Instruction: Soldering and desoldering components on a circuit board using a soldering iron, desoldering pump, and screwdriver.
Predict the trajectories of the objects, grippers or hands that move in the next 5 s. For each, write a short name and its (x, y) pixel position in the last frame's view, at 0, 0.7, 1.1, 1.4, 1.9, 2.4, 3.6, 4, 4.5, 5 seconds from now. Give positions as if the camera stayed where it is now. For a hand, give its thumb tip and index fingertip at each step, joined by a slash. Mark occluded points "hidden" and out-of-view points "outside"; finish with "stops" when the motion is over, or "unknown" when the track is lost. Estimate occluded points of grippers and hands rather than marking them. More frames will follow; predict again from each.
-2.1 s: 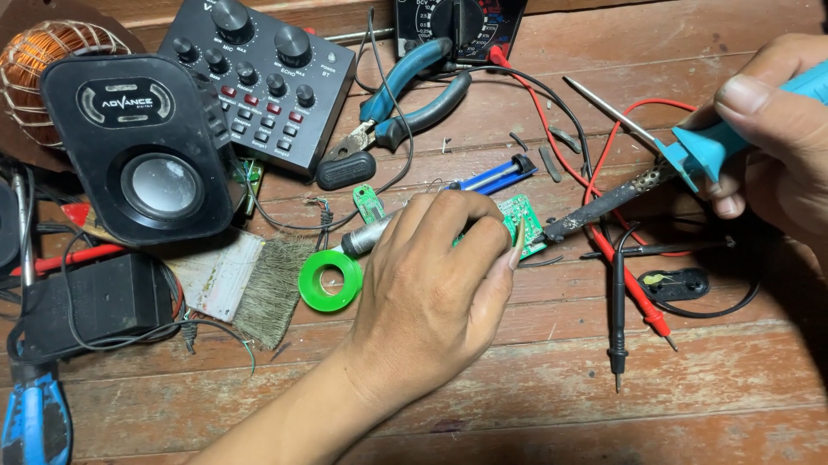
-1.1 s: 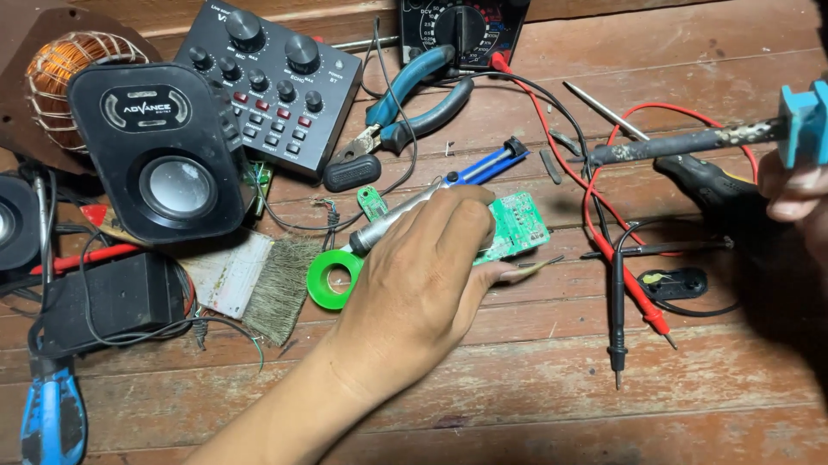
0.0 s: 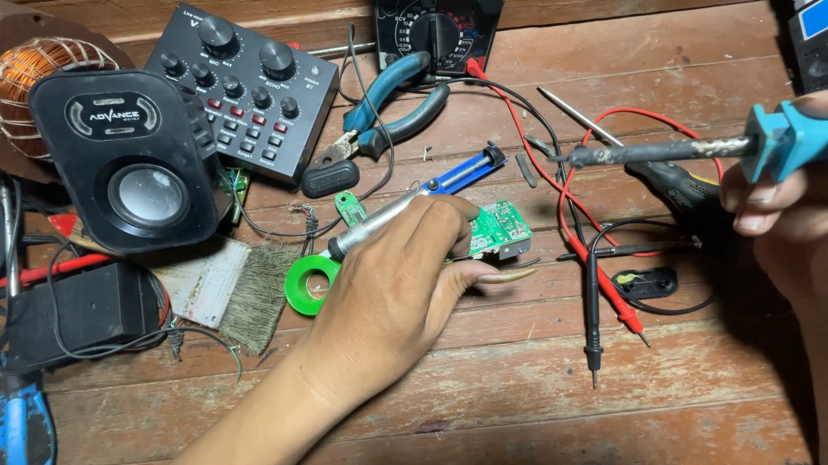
turquoise soldering iron: (771, 142) (662, 135) (645, 145) (614, 163) (659, 193) outside (811, 235) (784, 193) (697, 197) (731, 165)
green circuit board: (493, 230) (502, 236) (528, 260) (541, 265) (559, 257) (776, 142) (683, 184) (639, 204) (580, 218) (600, 193)
screwdriver with black and yellow handle: (634, 160) (634, 160) (634, 160) (634, 160) (634, 160) (634, 160) (578, 262) (433, 298) (422, 322) (388, 285)
left hand: (496, 266)/(461, 250) (476, 243)/(436, 245) (480, 269)/(472, 248) (484, 276)/(460, 268) (486, 268)/(466, 266) (553, 298)/(536, 206) (505, 326)/(564, 275) (412, 340)/(401, 314) (403, 350)/(409, 287) (360, 297)/(383, 258)
right hand: (754, 214)/(774, 184) (610, 255)/(653, 183) (562, 287)/(629, 213) (557, 288)/(615, 216) (587, 300)/(630, 263) (749, 158)/(783, 141) unknown

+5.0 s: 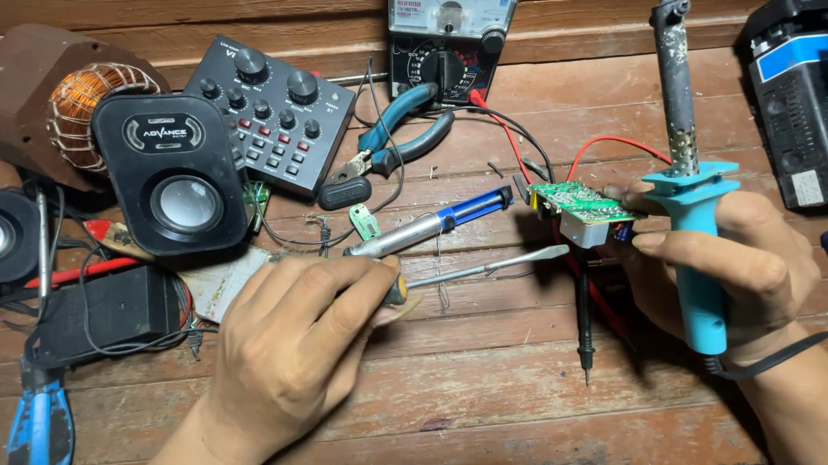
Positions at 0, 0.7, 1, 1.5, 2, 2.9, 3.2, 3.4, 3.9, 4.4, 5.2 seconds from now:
turquoise soldering iron: (690, 189) (661, 204) (657, 210) (644, 212) (652, 219) (648, 215) (643, 223) (643, 225) (637, 234) (673, 180) (665, 189)
green circuit board: (582, 211) (568, 215) (567, 215) (563, 219) (564, 222) (561, 232) (558, 234) (561, 233) (565, 233) (570, 233) (562, 231)
left hand: (372, 298)/(393, 264) (389, 296)/(399, 266) (388, 294)/(397, 270) (395, 301)/(397, 270) (396, 300)/(400, 270) (394, 303)/(403, 281) (394, 303)/(404, 290) (396, 303)/(405, 295) (396, 308)/(406, 288) (390, 303)/(399, 278) (397, 306)/(400, 277)
right hand: (616, 240)/(659, 247) (612, 267)/(623, 252) (611, 268)/(620, 255) (609, 269)/(617, 259) (619, 277)/(628, 260) (618, 273)/(629, 262) (606, 295)/(624, 276) (606, 289)/(633, 273) (623, 290)/(630, 282) (642, 242)/(619, 214) (611, 258)/(648, 245)

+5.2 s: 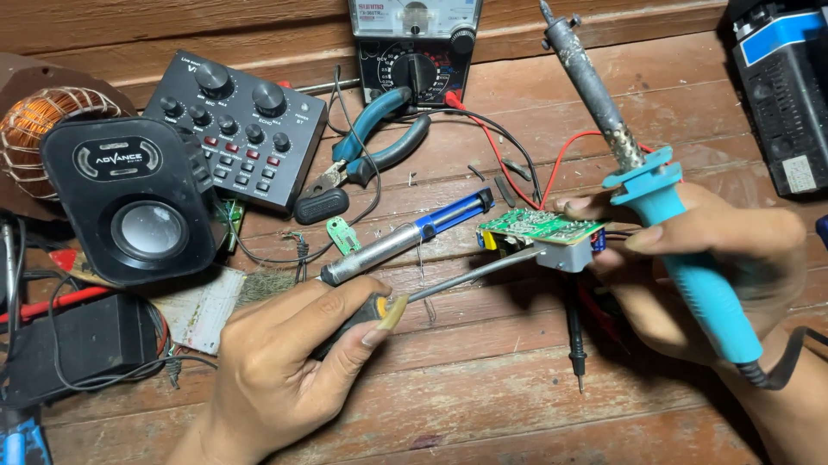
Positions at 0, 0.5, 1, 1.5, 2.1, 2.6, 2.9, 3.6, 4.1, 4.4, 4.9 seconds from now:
turquoise soldering iron: (646, 186) (622, 212) (622, 216) (611, 217) (672, 162) (694, 145) (687, 159) (633, 192) (605, 212) (584, 207) (570, 232)
green circuit board: (543, 235) (532, 228) (540, 223) (544, 221) (578, 215) (599, 199) (595, 203) (561, 221) (539, 240) (528, 253) (511, 283)
screwdriver with black and yellow handle: (386, 306) (385, 306) (383, 304) (382, 298) (368, 277) (443, 284) (442, 298) (458, 295) (442, 293) (435, 312) (423, 345)
left hand: (372, 325)/(376, 293) (374, 326)/(378, 292) (372, 322)/(375, 292) (369, 312)/(368, 286) (345, 296)/(372, 264) (439, 297)/(455, 283) (439, 313)/(454, 305) (448, 310)/(465, 300) (442, 306)/(478, 263) (504, 327)/(503, 236) (549, 348)/(490, 255)
right hand: (595, 260)/(632, 246) (574, 265)/(621, 269) (584, 271)/(619, 272) (588, 266)/(608, 266) (598, 230)/(647, 215) (613, 219)/(674, 201) (601, 224)/(643, 221) (555, 260)/(608, 251) (527, 284)/(596, 259) (525, 294)/(583, 250) (544, 318)/(584, 270)

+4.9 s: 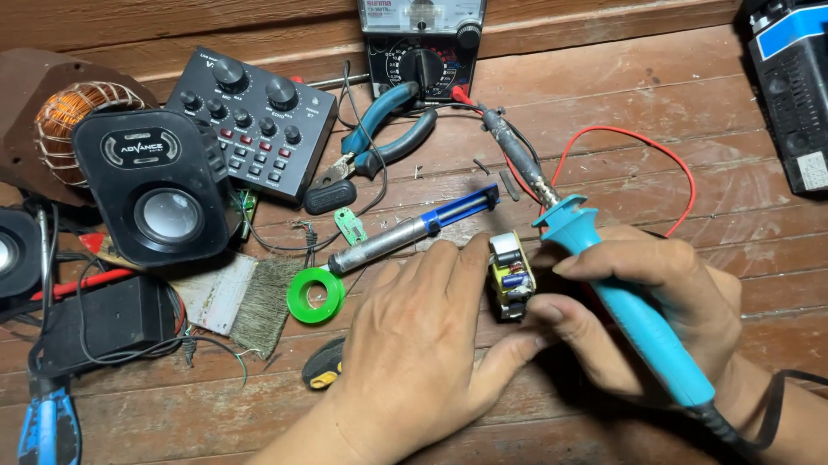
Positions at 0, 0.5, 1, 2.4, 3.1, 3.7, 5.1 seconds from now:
turquoise soldering iron: (567, 223) (634, 218) (571, 199) (505, 240) (730, 94) (717, 113) (689, 69)
green circuit board: (510, 274) (492, 283) (493, 296) (511, 309) (508, 320) (508, 320) (385, 228)
screwdriver with black and yellow handle: (420, 329) (404, 323) hidden (408, 324) (399, 335) stops
left hand: (543, 336)/(488, 245) (521, 311)/(480, 265) (512, 290)/(476, 307) (437, 307)/(458, 273) (494, 324)/(442, 280) (533, 393)/(464, 286) (343, 281)/(363, 191)
right hand: (540, 306)/(579, 260) (641, 327)/(621, 269) (513, 393)/(578, 252) (530, 346)/(520, 279) (808, 147)/(754, 97) outside/(739, 119) (440, 347)/(446, 290)

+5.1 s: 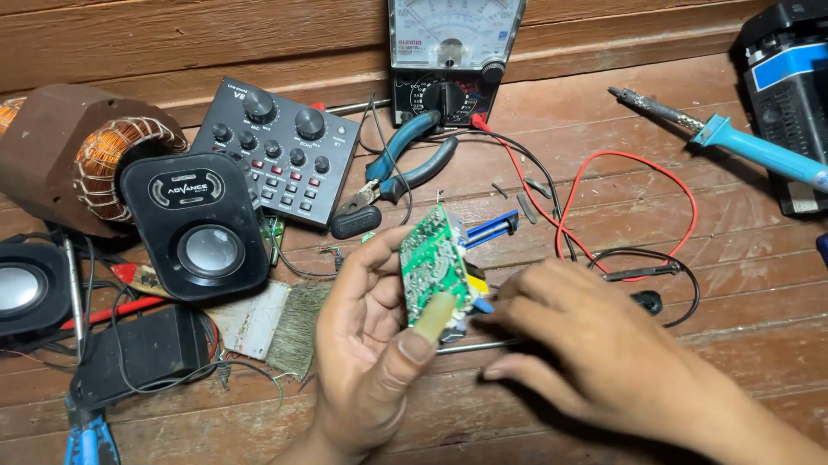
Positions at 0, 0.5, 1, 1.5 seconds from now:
green circuit board: (436, 269) (380, 225) (445, 251) (476, 256)
screwdriver with black and yellow handle: (427, 351) (437, 345) (717, 208) (693, 206)
left hand: (424, 334)/(412, 232) (406, 281)/(343, 203) (463, 315)/(417, 206) (511, 271)/(471, 212)
right hand: (484, 372)/(484, 318) (413, 359)/(395, 337) (753, 246)/(739, 183) (724, 209)/(720, 174)

